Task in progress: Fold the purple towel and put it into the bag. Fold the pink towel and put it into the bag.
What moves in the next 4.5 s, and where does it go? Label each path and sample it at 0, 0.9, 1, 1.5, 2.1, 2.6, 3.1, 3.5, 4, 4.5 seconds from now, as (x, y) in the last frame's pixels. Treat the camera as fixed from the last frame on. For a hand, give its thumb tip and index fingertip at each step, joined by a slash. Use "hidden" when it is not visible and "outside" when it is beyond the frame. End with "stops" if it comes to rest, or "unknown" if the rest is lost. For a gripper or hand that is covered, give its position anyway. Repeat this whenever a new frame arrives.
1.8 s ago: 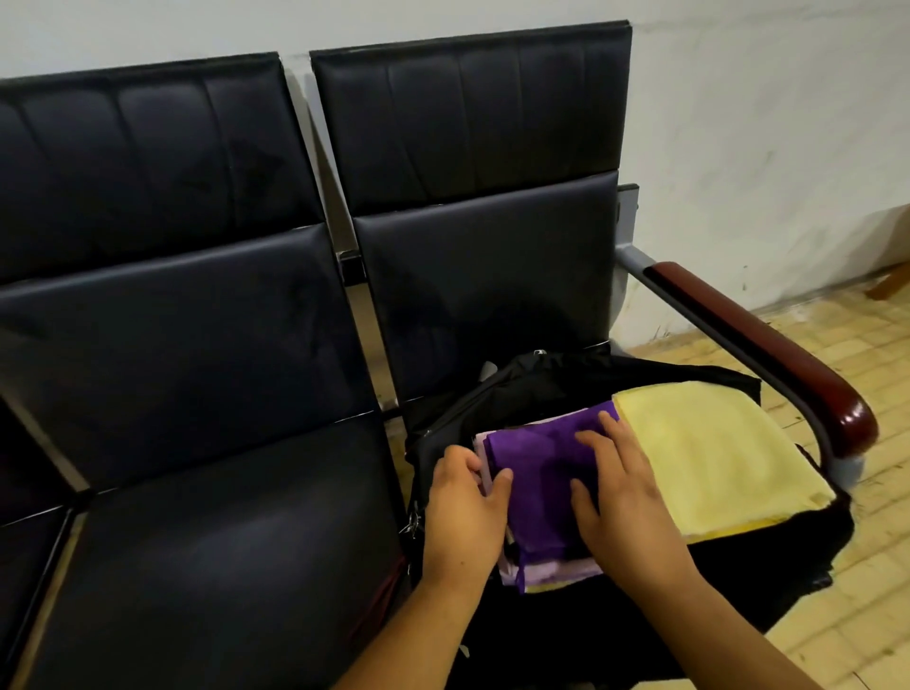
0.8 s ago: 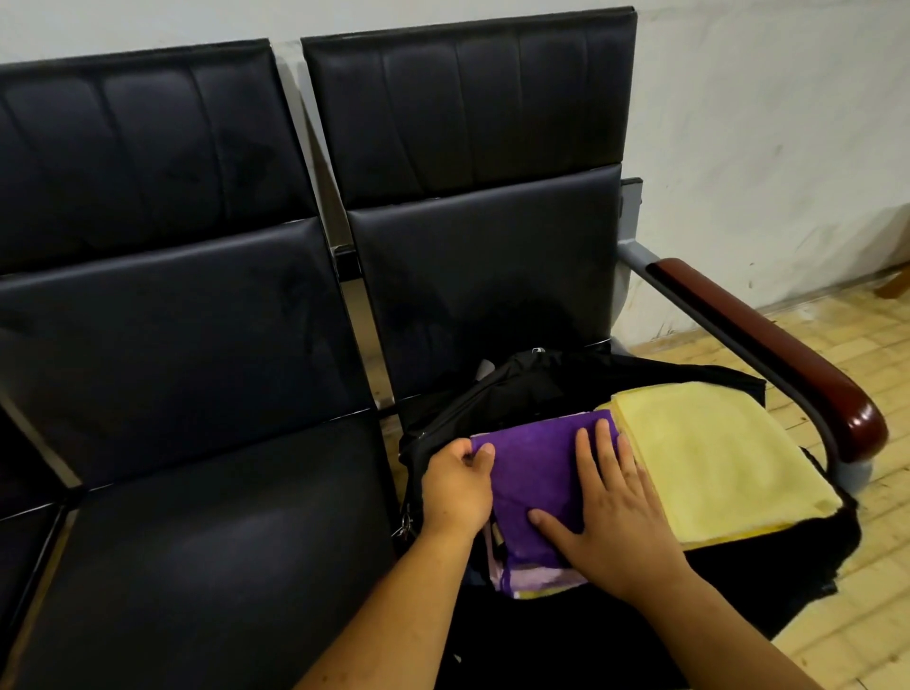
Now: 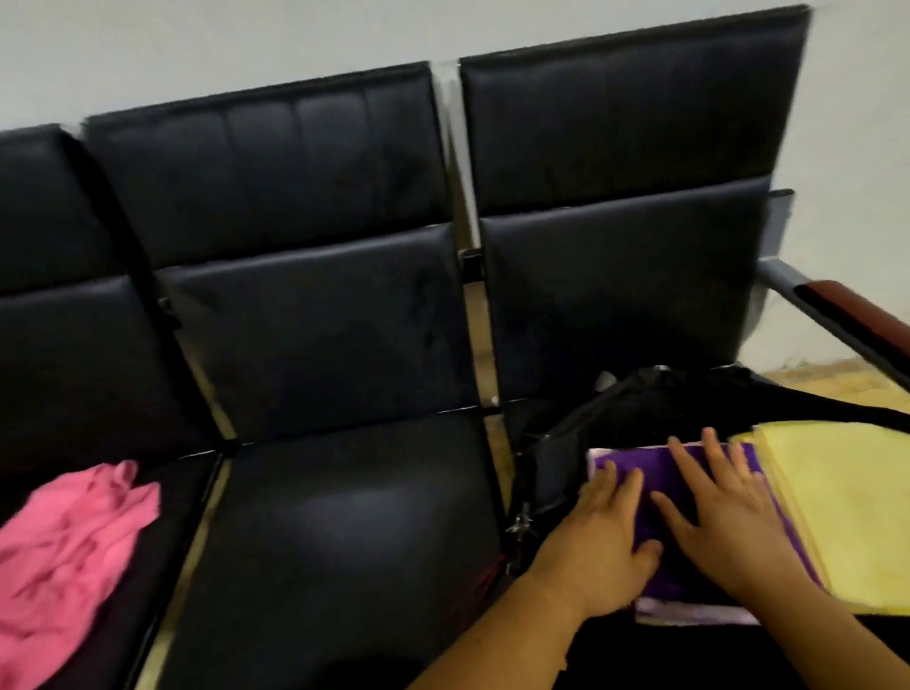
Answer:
purple towel: (682, 524) hidden hidden hidden hidden outside stops
pink towel: hidden outside outside outside outside outside outside (151, 662) (201, 610) outside
left hand: (656, 538)/(635, 467) outside outside outside outside (72, 541)/(68, 533) (117, 620)/(139, 552) (27, 542)/(52, 541) (45, 585)/(62, 544) (153, 629)/(150, 616)
right hand: (655, 492)/(675, 440) outside outside outside outside (103, 632)/(87, 631) (206, 621)/(187, 619) (284, 539)/(277, 546) (361, 501)/(345, 517) outside/(115, 665)

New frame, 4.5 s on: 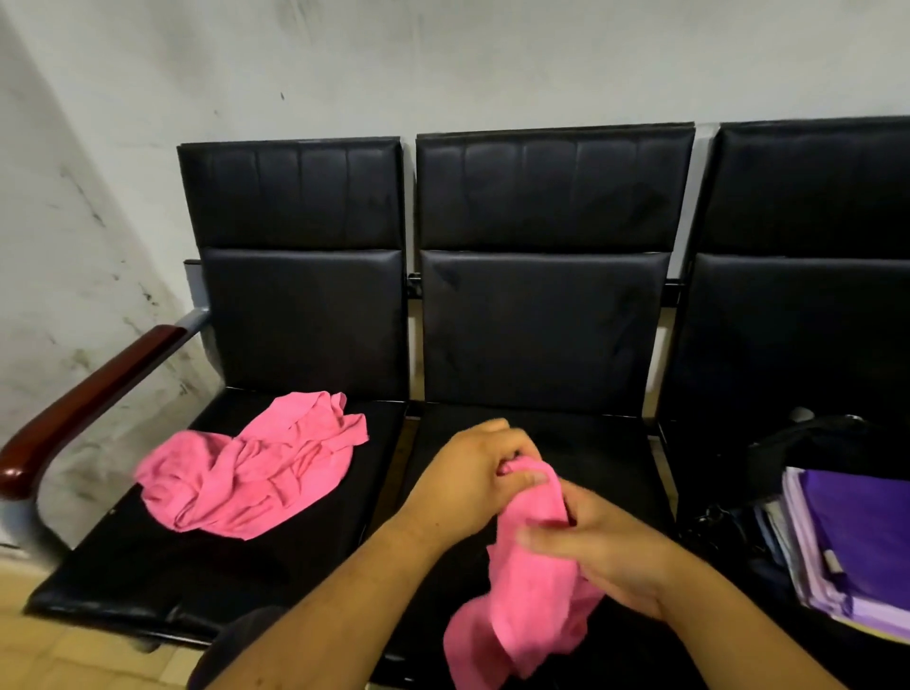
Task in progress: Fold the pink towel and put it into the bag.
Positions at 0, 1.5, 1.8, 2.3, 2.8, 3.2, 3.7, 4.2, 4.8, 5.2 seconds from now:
pink towel: (529, 586) (532, 395) (540, 261) (509, 552) (521, 537) (526, 511) (529, 514) (530, 548) (533, 549) (530, 490)
left hand: (542, 475)/(540, 467) (432, 300)/(451, 292) (379, 170)/(412, 134) (416, 522)/(417, 533) (443, 504)/(434, 500) (458, 456)/(445, 468) (444, 439)/(445, 439) (442, 441)/(439, 432) (447, 438)/(446, 439) (442, 393)/(446, 388)
right hand: (515, 535)/(502, 494) (643, 339)/(637, 322) (735, 194)/(699, 155) (609, 624)/(608, 583) (576, 511)/(584, 520) (593, 465)/(588, 467) (614, 457)/(612, 452) (606, 461)/(609, 441) (606, 467)/(609, 454) (626, 409)/(625, 405)

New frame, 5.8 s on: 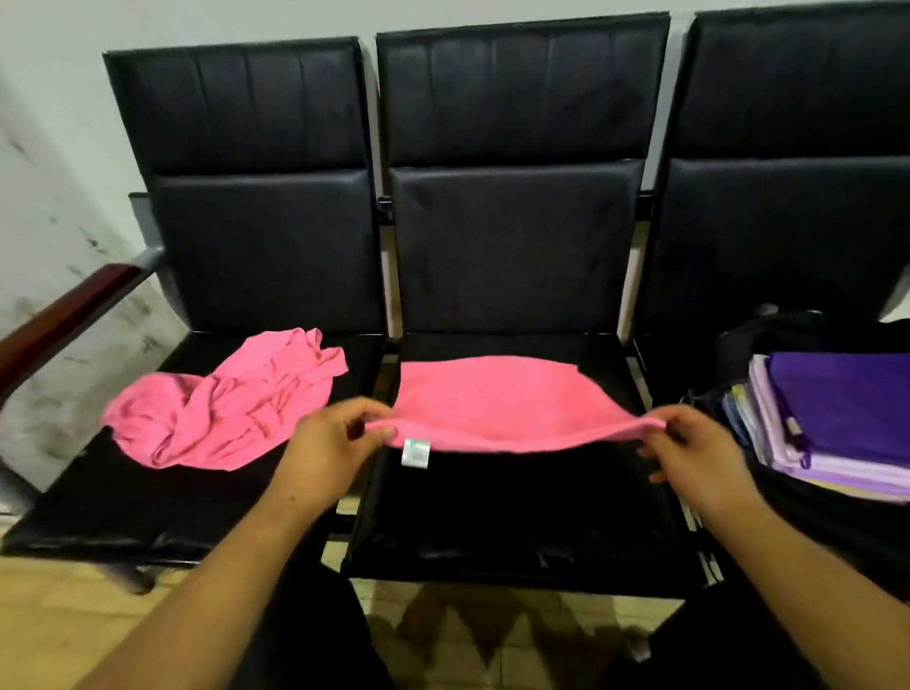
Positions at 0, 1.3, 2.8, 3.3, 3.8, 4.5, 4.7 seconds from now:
pink towel: (505, 405) (502, 471) (446, 470) (474, 452) (712, 404) (897, 385) (895, 392)
left hand: (394, 435)/(396, 426) (522, 558)/(513, 519) (397, 475)/(393, 440) (439, 468)/(416, 442) (664, 420)/(647, 418) (839, 380)/(777, 338) (851, 365)/(772, 332)
right hand: (653, 436)/(645, 433) (595, 509)/(633, 516) (479, 485)/(511, 501) (488, 449)/(500, 464) (743, 393)/(758, 390) (909, 395)/(904, 353) (865, 399)/(903, 351)

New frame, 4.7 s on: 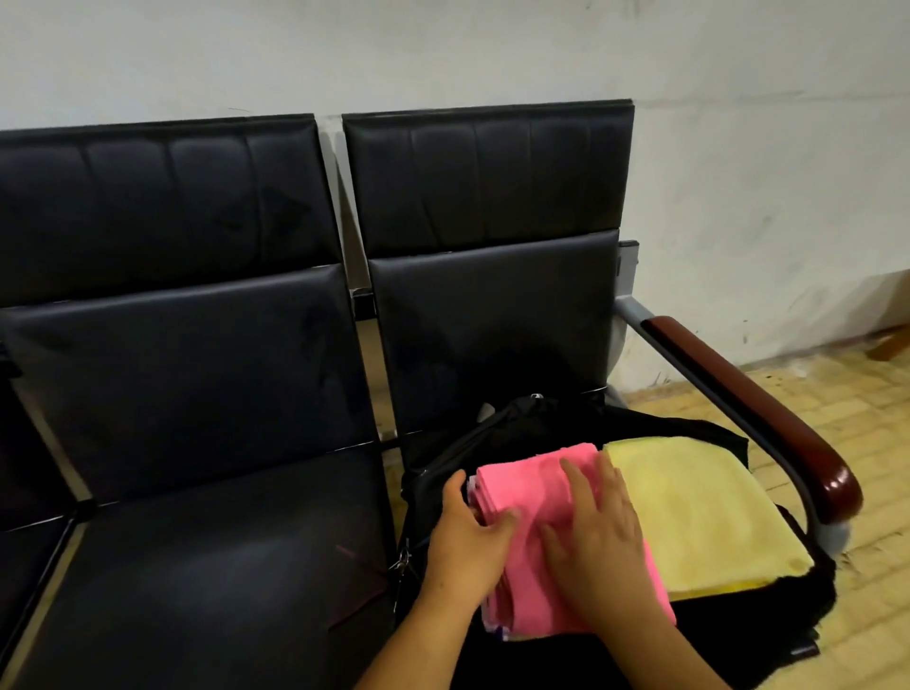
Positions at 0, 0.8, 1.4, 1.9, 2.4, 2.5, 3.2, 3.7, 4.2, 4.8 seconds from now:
pink towel: (547, 538) (531, 527) (554, 532) (532, 522) (522, 541) outside stops
left hand: (518, 502)/(461, 460) (502, 489)/(478, 438) (542, 528)/(530, 468) (531, 508)/(522, 452) (496, 518)/(487, 464) (445, 514)/(440, 462) outside outside outside outside
right hand: (545, 526)/(570, 462) (552, 498)/(568, 444) (570, 480)/(578, 474) (576, 488)/(571, 441) (514, 493)/(512, 461) (459, 488)/(457, 469) outside outside outside outside

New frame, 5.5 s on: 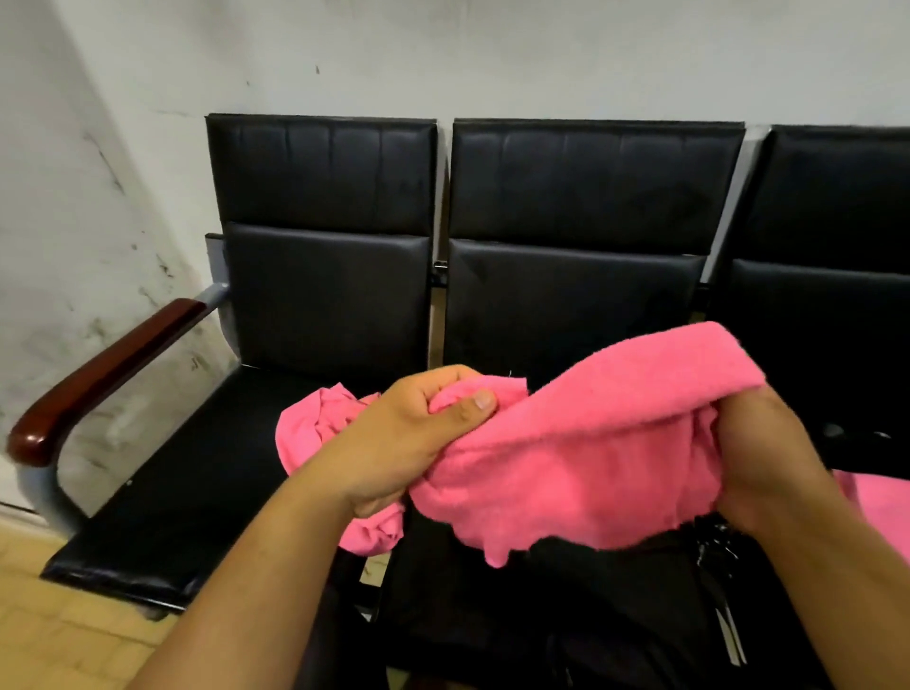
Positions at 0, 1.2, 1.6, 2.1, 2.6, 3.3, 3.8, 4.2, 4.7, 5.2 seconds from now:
pink towel: (583, 455) (578, 595) (591, 415) (580, 355) (552, 593) (542, 568) (537, 570) (535, 582) (541, 560) (538, 514)
left hand: (489, 396)/(505, 399) (443, 453)/(459, 455) (432, 265)/(443, 267) (375, 199)/(405, 206) (428, 532)/(430, 545) (443, 444)/(448, 445) (438, 431)/(437, 434) (449, 438)/(441, 435) (461, 417)/(466, 414) (437, 420)/(450, 417)
right hand: (681, 365)/(646, 366) (712, 557)/(691, 551) (760, 297)/(731, 309) outside/(878, 311) (705, 608)/(692, 599) (597, 459)/(597, 465) (608, 452)/(612, 458) (596, 458)/(603, 457) (613, 443)/(613, 442) (674, 473)/(667, 475)

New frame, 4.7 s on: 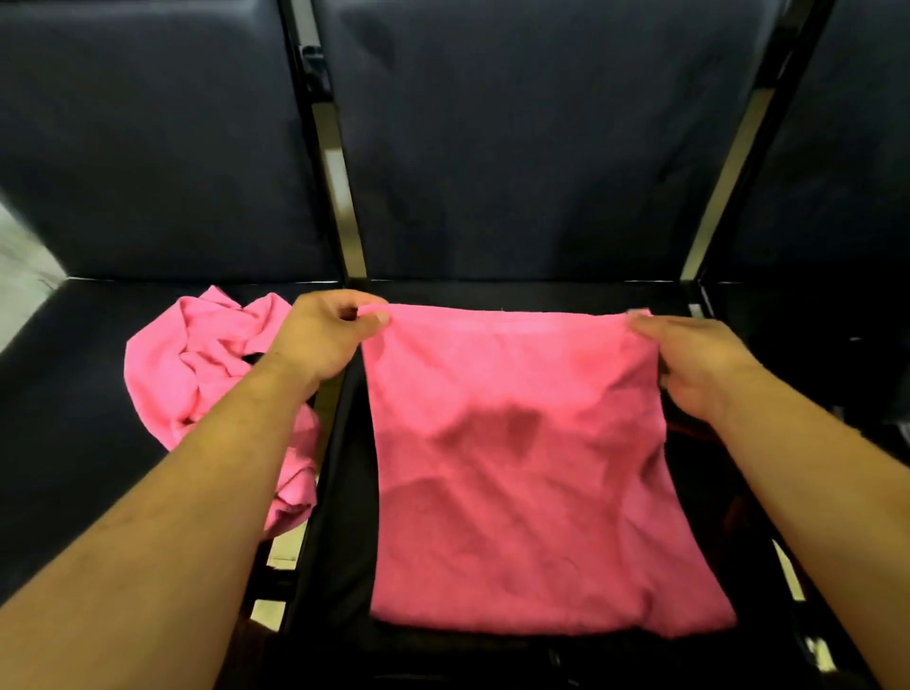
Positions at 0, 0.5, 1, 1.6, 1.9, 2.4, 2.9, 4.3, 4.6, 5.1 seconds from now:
pink towel: (526, 469) (514, 486) (571, 519) (587, 413) (538, 585) (536, 519) (529, 509) (433, 508) (438, 509) (449, 506)
left hand: (382, 316)/(388, 310) (287, 341)/(311, 332) (214, 261)/(222, 204) (196, 518)/(205, 486) (349, 632)/(362, 607) (392, 441)/(396, 423) (513, 636)/(514, 553) (382, 524)/(378, 476) (401, 548)/(415, 534) (376, 537)/(383, 476)
right hand: (624, 324)/(623, 323) (756, 375)/(734, 377) outside outside (737, 651)/(750, 639) (684, 454)/(686, 456) (682, 604)/(744, 587) (467, 568)/(468, 517) (438, 477)/(414, 468) (475, 511)/(524, 531)

